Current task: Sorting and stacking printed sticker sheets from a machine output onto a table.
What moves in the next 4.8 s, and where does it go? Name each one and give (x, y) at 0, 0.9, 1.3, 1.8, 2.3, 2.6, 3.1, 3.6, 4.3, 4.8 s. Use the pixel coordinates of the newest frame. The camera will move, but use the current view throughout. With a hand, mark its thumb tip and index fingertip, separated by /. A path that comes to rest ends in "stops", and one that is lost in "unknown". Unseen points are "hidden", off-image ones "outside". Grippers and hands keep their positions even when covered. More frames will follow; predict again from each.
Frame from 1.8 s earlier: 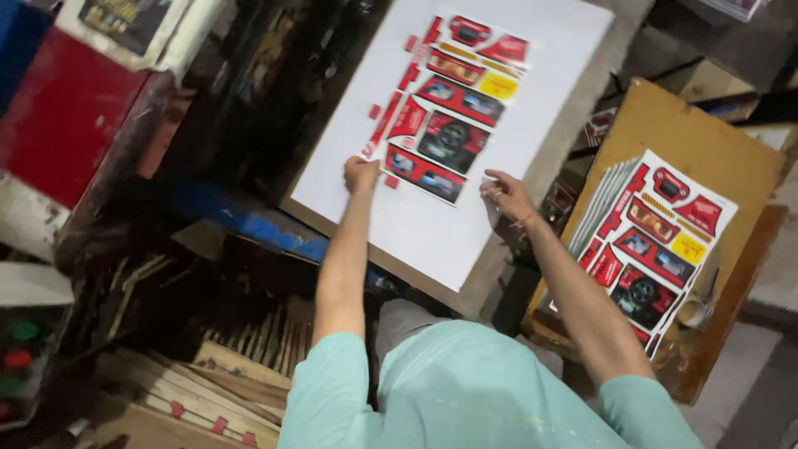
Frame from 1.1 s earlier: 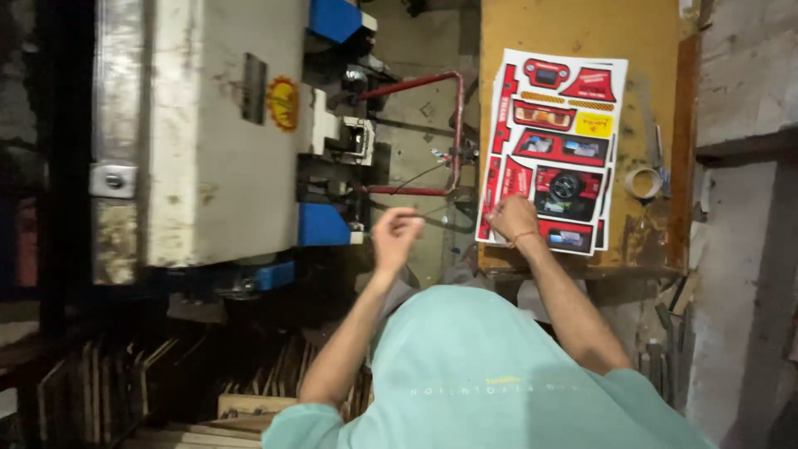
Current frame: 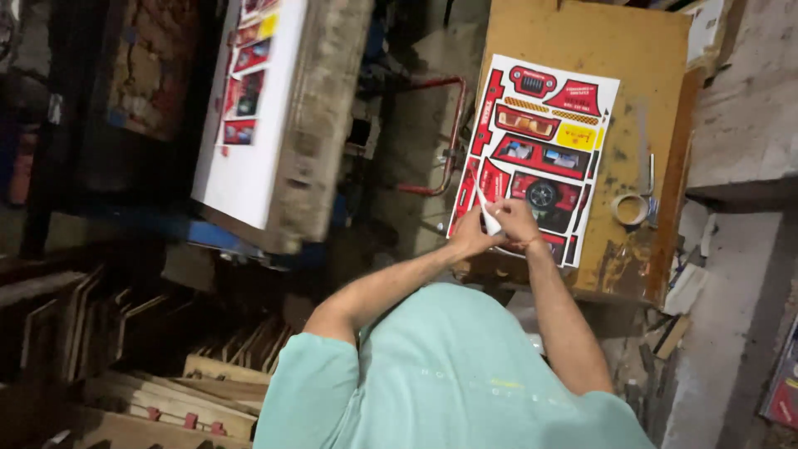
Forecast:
red car sticker sheet: (534, 156) (550, 166) (542, 163) (531, 163) (424, 116) (300, 58) (275, 68) (194, 38) stops
red car sticker sheet: hidden hidden hidden hidden (560, 144) (560, 144) (560, 144) (562, 176) (554, 141) (541, 127)
clear plastic film: (491, 220) (651, 173) hidden hidden hidden hidden hidden hidden hidden hidden
left hand: (510, 242)/(491, 208) (491, 240)/(489, 208) (478, 214)/(477, 206) (458, 214)/(458, 211) (400, 167)/(399, 155) (287, 146)/(284, 145) (271, 139)/(260, 141) (246, 164)/(243, 154) (481, 201)/(467, 166) (484, 160)/(481, 133)
right hand: (488, 205)/(490, 208) (666, 187)/(671, 180) (500, 213)/(486, 209) (531, 248)/(540, 231) (496, 202)/(493, 176) (389, 150)/(396, 129) (362, 137)/(359, 120) (500, 235)/(553, 203) (493, 220)/(529, 192) (545, 197)/(542, 179)

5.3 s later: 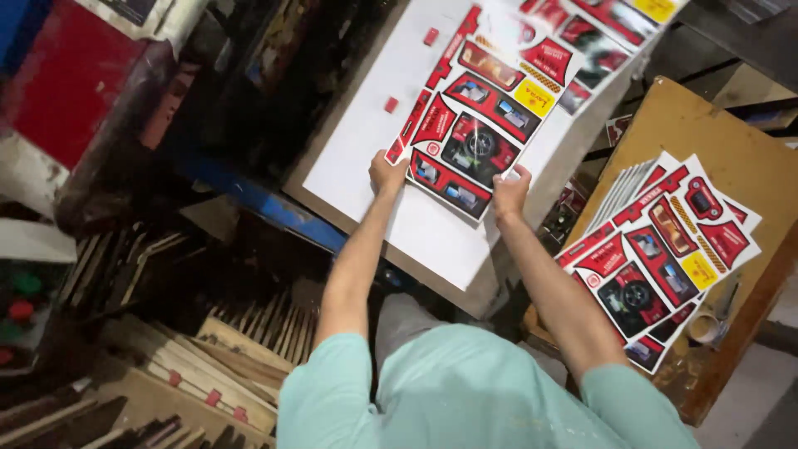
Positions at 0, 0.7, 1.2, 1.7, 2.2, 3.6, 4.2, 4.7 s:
red car sticker sheet: (484, 112) (386, 50) (386, 50) (386, 50) (386, 50) hidden hidden hidden
red car sticker sheet: (661, 256) (664, 264) (678, 298) (681, 298) (693, 294) (659, 298) (664, 299) (570, 134)
left hand: (411, 159)/(400, 155) (371, 173)/(364, 163) (556, 297)/(555, 283) (559, 291)/(558, 292) (563, 287)/(561, 290) (556, 311)/(558, 299) (646, 321)/(650, 305) (460, 192)/(458, 182)
right hand: (498, 177)/(518, 166) (572, 238)/(596, 249) (576, 272)/(593, 281) (581, 319)/(592, 303) (598, 328)/(602, 320) (611, 364)/(631, 353) (614, 346)/(611, 330) (561, 241)/(574, 218)

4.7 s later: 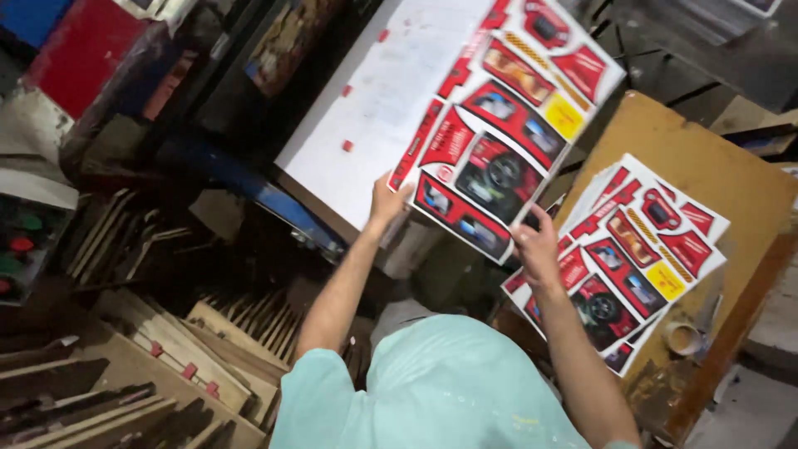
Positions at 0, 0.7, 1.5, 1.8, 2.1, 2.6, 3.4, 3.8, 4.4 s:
red car sticker sheet: (505, 125) (403, 84) (403, 84) (403, 84) (403, 84) (403, 84) hidden hidden hidden
red car sticker sheet: (617, 268) (617, 268) (613, 272) (620, 276) (605, 245) (469, 112) (387, 60) hidden hidden
left hand: (416, 187)/(415, 178) (342, 150)/(332, 147) (534, 289)/(526, 263) (558, 286)/(556, 279) (577, 274)/(581, 257) (392, 163)/(387, 161) (349, 173)/(341, 162) (492, 251)/(492, 240) (601, 300)/(598, 288)
right hand: (514, 229)/(526, 207) (466, 171)/(469, 156) (571, 332)/(603, 320) (593, 346)/(611, 338) (589, 325)/(585, 304) (482, 192)/(491, 177) (565, 254)/(573, 258) (561, 293)/(574, 299) (628, 333)/(644, 326)

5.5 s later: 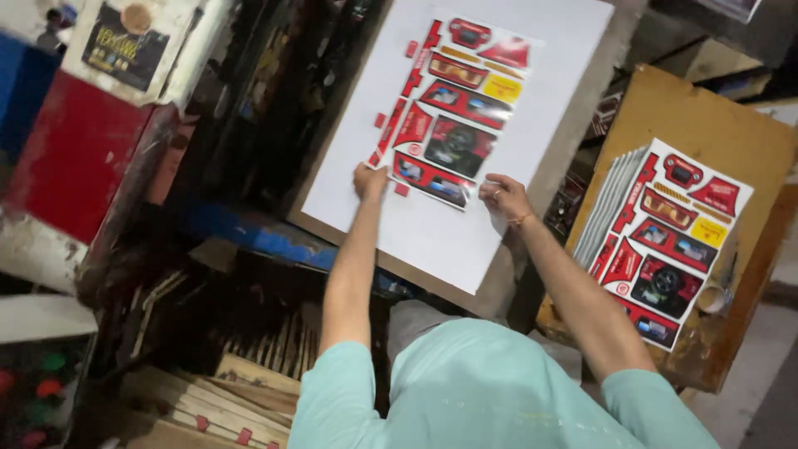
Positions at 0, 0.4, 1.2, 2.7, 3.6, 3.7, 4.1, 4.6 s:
red car sticker sheet: (456, 110) (414, 73) (414, 73) (414, 73) hidden hidden hidden hidden
red car sticker sheet: (673, 243) (690, 253) (689, 256) (416, 81) stops
red car sticker sheet: hidden hidden hidden (685, 238) (775, 289) (771, 288) (777, 259) (509, 112)
left hand: (384, 168)/(376, 167) (408, 224)/(399, 212) (632, 304)/(627, 289) (360, 168)/(345, 161) (634, 333)/(632, 316) (635, 301)/(628, 284) (615, 266)/(613, 244) (418, 170)/(409, 167)
right hand: (492, 188)/(490, 176) (602, 282)/(617, 289) (660, 318)/(668, 309) (567, 210)/(576, 198) (633, 296)/(632, 287) (659, 307)/(663, 296) (637, 291)/(630, 269) (505, 187)/(510, 174)

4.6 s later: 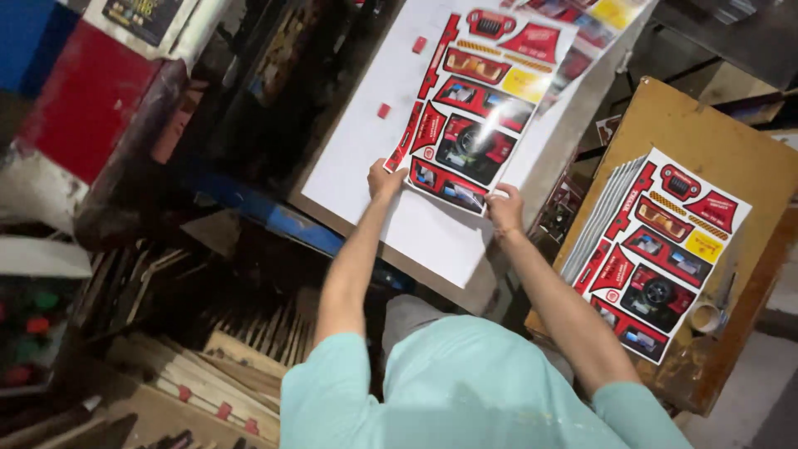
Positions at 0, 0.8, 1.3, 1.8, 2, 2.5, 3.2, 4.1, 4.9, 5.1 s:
red car sticker sheet: (476, 110) (606, 42) (606, 42) (606, 42) (606, 42) (606, 42) hidden hidden hidden hidden
red car sticker sheet: (661, 253) (650, 260) (651, 268) (646, 240) (606, 175) (476, 114) (586, 30) stops
red car sticker sheet: hidden hidden hidden (669, 264) (669, 264) (669, 264) (663, 261) (677, 269) (489, 108) (458, 107)
left hand: (407, 171)/(399, 167) (381, 211)/(374, 199) (582, 346)/(587, 326) (635, 309)/(637, 291) (554, 251)/(554, 231) (416, 160)/(407, 158) (515, 219)/(518, 224) (611, 350)/(607, 325) (417, 168)/(407, 162) (395, 151)/(382, 149)
right hand: (489, 197)/(496, 186) (569, 289)/(584, 297) (599, 313)/(601, 312) (635, 334)/(633, 315) (609, 288)/(607, 267) (497, 190)/(508, 177) (582, 283)/(599, 287) (613, 314)/(608, 308) (508, 193)/(518, 177) (484, 175)/(494, 162)

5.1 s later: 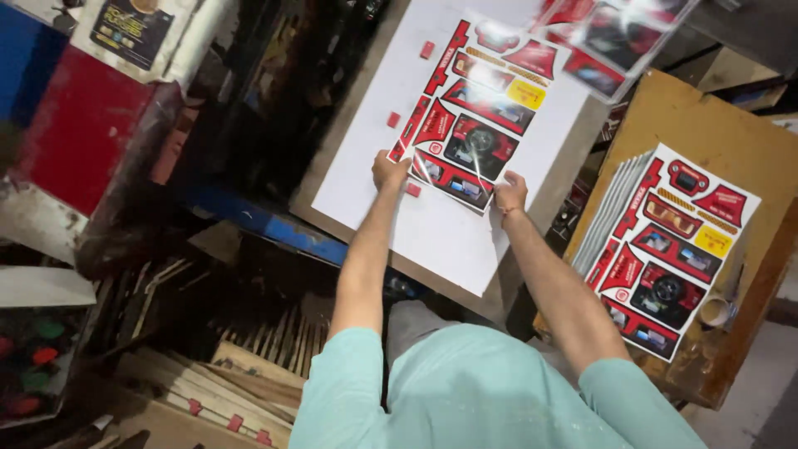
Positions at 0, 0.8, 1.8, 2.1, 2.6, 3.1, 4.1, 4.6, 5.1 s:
red car sticker sheet: (474, 115) hidden hidden (427, 90) (427, 90) hidden hidden hidden hidden
red car sticker sheet: (673, 249) (693, 286) (671, 221) (549, 116) (474, 104) (448, 71) stops
red car sticker sheet: hidden hidden (686, 253) (686, 253) (686, 253) (681, 265) (659, 221) (530, 98) (488, 110)
left hand: (410, 161)/(396, 159) (484, 257)/(480, 243) (612, 274)/(614, 253) (447, 184)/(443, 175) (409, 155)/(399, 155) (404, 216)/(394, 203) (675, 310)/(674, 289) (451, 177)/(446, 171) (418, 153)/(408, 153)
right hand: (501, 183)/(510, 170) (598, 315)/(619, 321) (645, 302)/(641, 279) (560, 214)/(567, 195) (506, 179)/(509, 164) (614, 287)/(630, 291) (678, 329)/(675, 309) (557, 210)/(564, 192) (521, 181)/(521, 167)

